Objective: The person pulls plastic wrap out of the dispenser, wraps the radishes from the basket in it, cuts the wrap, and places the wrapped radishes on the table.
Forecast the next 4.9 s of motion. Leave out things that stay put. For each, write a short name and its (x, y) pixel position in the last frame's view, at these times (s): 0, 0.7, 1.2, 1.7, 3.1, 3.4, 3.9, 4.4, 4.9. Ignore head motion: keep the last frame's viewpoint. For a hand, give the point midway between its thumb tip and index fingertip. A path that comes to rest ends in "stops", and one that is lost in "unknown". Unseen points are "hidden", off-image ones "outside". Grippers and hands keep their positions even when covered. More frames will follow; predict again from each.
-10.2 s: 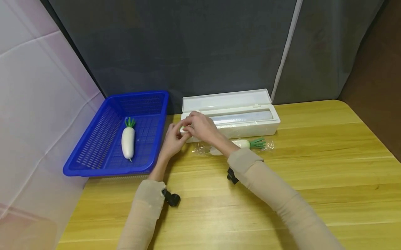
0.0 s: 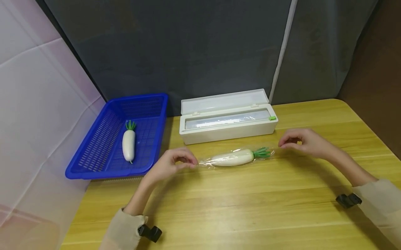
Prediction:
white radish with green top: (236, 158) (236, 158) (236, 158) (237, 158) (236, 156) (236, 155) (236, 150) (236, 149) (239, 147)
sheet of clear plastic wrap: (236, 157) (236, 158) (236, 158) (237, 158) (237, 157) (237, 156) (237, 151) (236, 149) (239, 147)
left hand: (188, 165) (190, 175) (192, 169) (192, 164) (198, 160) (198, 158) (197, 155) (194, 153) (195, 152)
right hand: (271, 147) (267, 161) (264, 159) (265, 158) (258, 150) (258, 144) (261, 141) (261, 139) (266, 138)

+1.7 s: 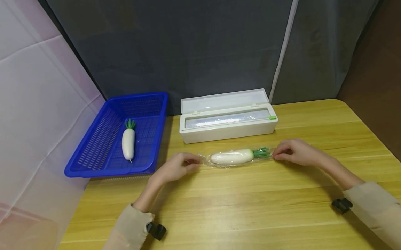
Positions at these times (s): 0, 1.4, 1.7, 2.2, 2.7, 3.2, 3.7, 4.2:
white radish with green top: (237, 157) (236, 156) (235, 154) (236, 149) (236, 148) (239, 146) (240, 147) (243, 144)
sheet of clear plastic wrap: (237, 158) (237, 156) (237, 155) (237, 150) (236, 149) (240, 146) (240, 147) (244, 144)
left hand: (192, 163) (198, 160) (198, 157) (197, 154) (194, 152) (195, 151) (199, 151) (208, 151)
right hand: (265, 158) (258, 150) (258, 143) (261, 141) (261, 139) (266, 138) (265, 135) (268, 127)

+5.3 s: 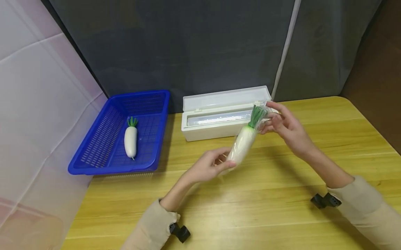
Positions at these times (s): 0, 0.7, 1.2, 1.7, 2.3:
white radish with green top: (245, 140) (246, 130) (251, 121) (265, 111) (286, 99)
sheet of clear plastic wrap: (246, 138) (246, 128) (252, 120) (266, 110) (288, 98)
left hand: (228, 158) (233, 148) (234, 141) (230, 140) (214, 136)
right hand: (258, 110) (239, 131) (242, 126) (255, 115) (278, 103)

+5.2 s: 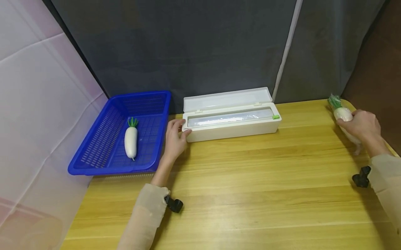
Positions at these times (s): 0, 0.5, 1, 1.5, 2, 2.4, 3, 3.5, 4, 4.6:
right hand: (336, 121) (340, 118) (339, 111) (312, 105) (285, 106) (268, 114) (260, 118) (259, 117) (260, 116) (260, 113)

